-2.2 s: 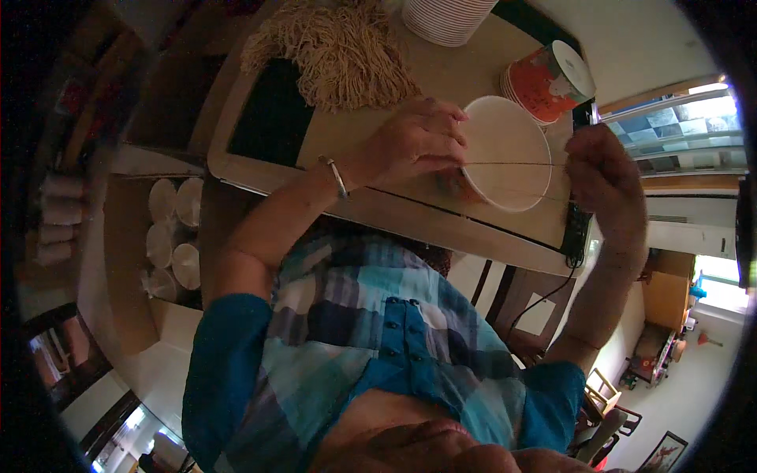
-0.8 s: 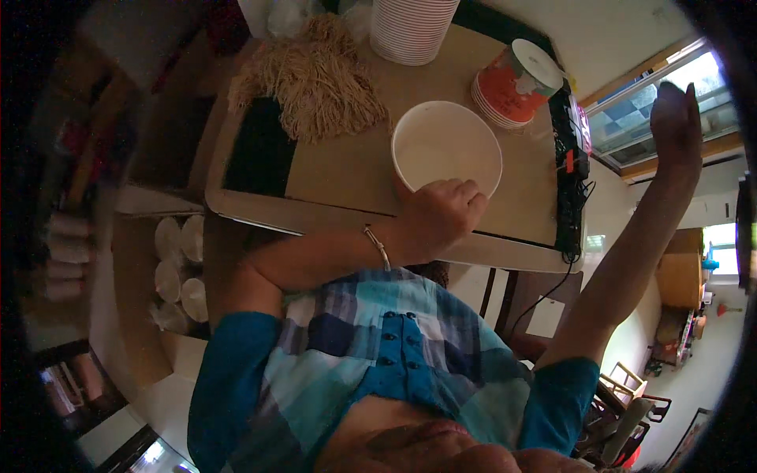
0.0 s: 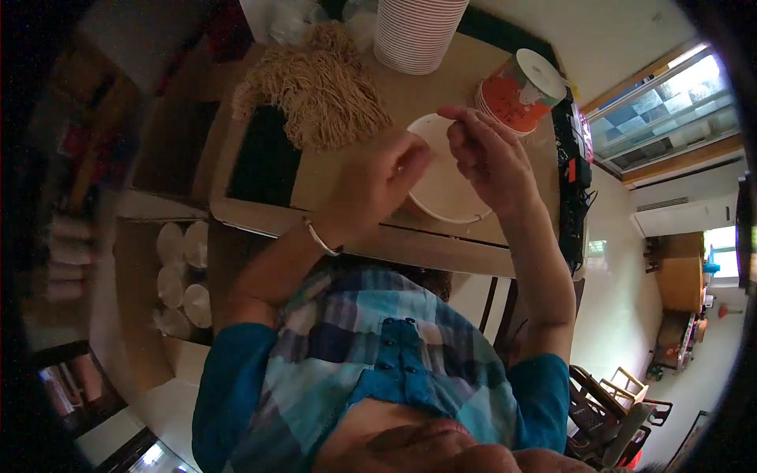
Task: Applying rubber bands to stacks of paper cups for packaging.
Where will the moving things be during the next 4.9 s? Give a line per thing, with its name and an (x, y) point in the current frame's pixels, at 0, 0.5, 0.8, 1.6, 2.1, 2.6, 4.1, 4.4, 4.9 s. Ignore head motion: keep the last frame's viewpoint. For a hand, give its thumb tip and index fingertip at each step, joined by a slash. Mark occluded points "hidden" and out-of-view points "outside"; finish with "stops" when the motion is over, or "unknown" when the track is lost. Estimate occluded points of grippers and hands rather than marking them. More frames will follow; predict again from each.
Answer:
piece of tan twine: (464, 203) (492, 168) (495, 170) (502, 161) (474, 136) (456, 137) (438, 147) stops
left hand: (431, 168)/(426, 156) (437, 157)/(440, 150) (470, 149)/(466, 144) (483, 161)/(483, 158) (462, 137)/(459, 128) (450, 140)/(446, 129) (434, 146)/(432, 138) (425, 146)/(423, 138) (413, 126)/(404, 118)
right hand: (476, 113)/(454, 116) (531, 123)/(516, 118) (526, 151)/(521, 148) (517, 158)/(515, 149) (482, 150)/(477, 134) (462, 145)/(462, 121) (437, 155)/(436, 150) (439, 155)/(440, 159) (442, 153)/(444, 156)

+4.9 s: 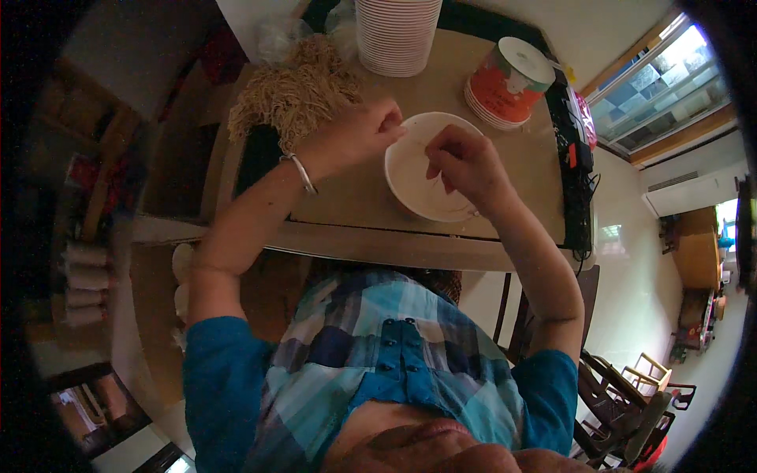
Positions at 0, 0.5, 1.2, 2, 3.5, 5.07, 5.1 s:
orange paper bucket with white interior: (436, 168) (453, 180) stops
piece of tan twine: (420, 147) (430, 142) (432, 154) (426, 159) (428, 161) (420, 158) (420, 157)
left hand: (400, 129)/(391, 122) (412, 157)/(407, 173) (432, 145)/(415, 174) (420, 151)/(416, 163) (418, 161)/(412, 154) (405, 149)/(413, 144) (405, 149)/(414, 144)
right hand: (430, 153)/(432, 156) (443, 152)/(442, 153) (434, 165)/(434, 169) (432, 162)/(433, 162) (431, 170)/(435, 162) (431, 156)/(428, 160) (431, 156)/(428, 160)

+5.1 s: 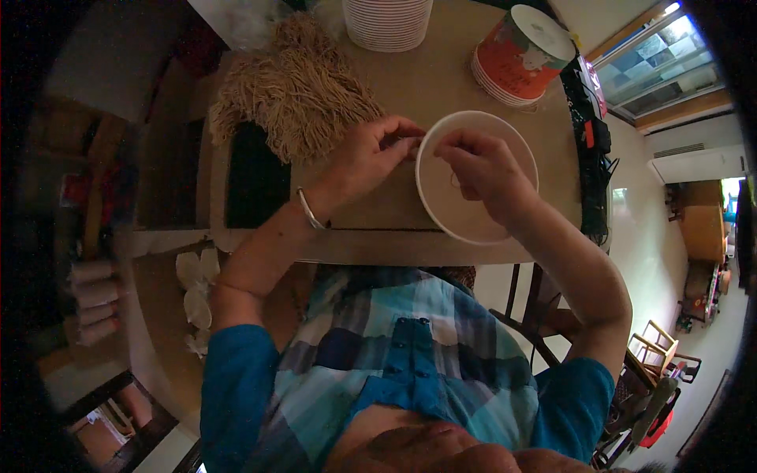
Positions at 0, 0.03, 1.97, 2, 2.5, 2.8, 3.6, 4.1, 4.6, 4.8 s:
piece of tan twine: (431, 151) (431, 151) (411, 131) (411, 131) (423, 127) (421, 118) (417, 152) (414, 157) (423, 155) (428, 149)
left hand: (412, 142)/(421, 134) (413, 142)/(422, 135) (390, 120)/(394, 118) (387, 118)/(391, 115) (413, 125)/(409, 119) (398, 122)/(404, 112) (405, 155)/(405, 149) (403, 163)/(400, 158) (413, 150)/(411, 139) (422, 145)/(428, 133)
right hand: (443, 150)/(440, 154) (443, 150)/(440, 154) (440, 154)/(439, 154) (440, 153)/(440, 153) (421, 139)/(420, 134) (427, 132)/(427, 134) (433, 158)/(428, 144) (427, 167)/(424, 165) (427, 183)/(421, 169) (435, 181)/(423, 164)

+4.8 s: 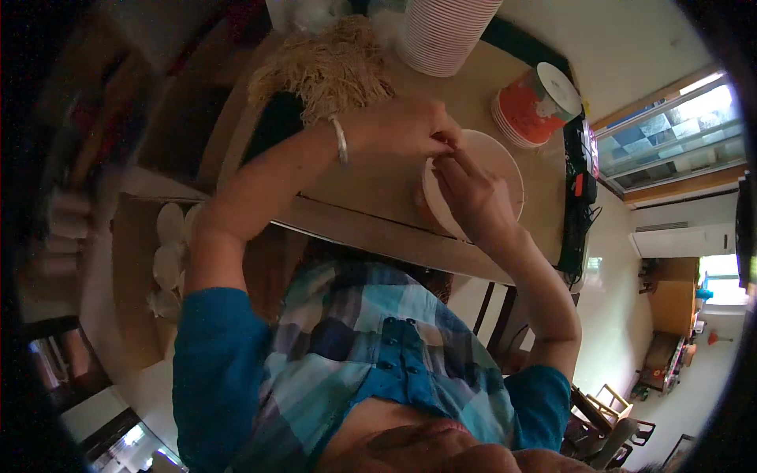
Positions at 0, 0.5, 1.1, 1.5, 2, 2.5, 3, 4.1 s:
piece of tan twine: (447, 154) (450, 156) (437, 155) (431, 172) (434, 179) (432, 179) stops
left hand: (444, 149)/(450, 141) (454, 164)/(452, 163) (432, 148)/(438, 139) (423, 178)/(420, 169) (430, 187)/(423, 169) (424, 180)/(420, 169) (413, 172)/(409, 166) (430, 191)/(414, 176)
right hand: (446, 182)/(441, 165) (450, 186)/(436, 156) (444, 165)/(442, 175) (445, 160)/(441, 171) (447, 166)/(437, 172) (445, 169)/(435, 175) (441, 171)/(434, 177) (437, 172)/(430, 177)

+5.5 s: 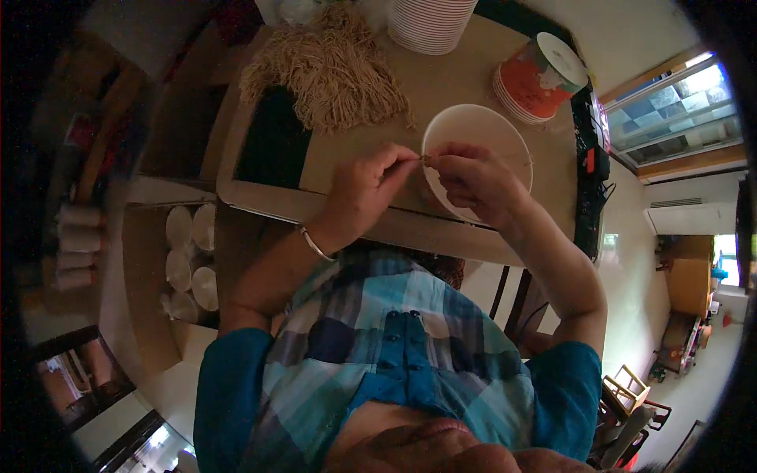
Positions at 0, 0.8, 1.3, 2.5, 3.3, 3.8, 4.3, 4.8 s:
left hand: (409, 168)/(410, 158) (411, 170)/(415, 158) (411, 159)/(414, 144) (415, 159)/(416, 152) (415, 177)/(429, 146) (414, 160)/(417, 150) (416, 163)/(417, 157) (411, 161)/(413, 146)

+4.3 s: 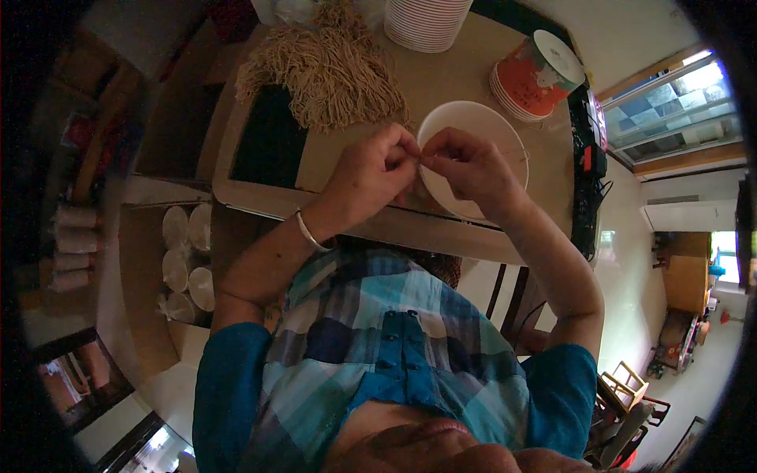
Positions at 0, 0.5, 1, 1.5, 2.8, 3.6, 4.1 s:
left hand: (413, 162)/(414, 156) (408, 160)/(410, 145) (400, 170)/(403, 158) (407, 160)/(407, 162) (413, 159)/(413, 155) stops

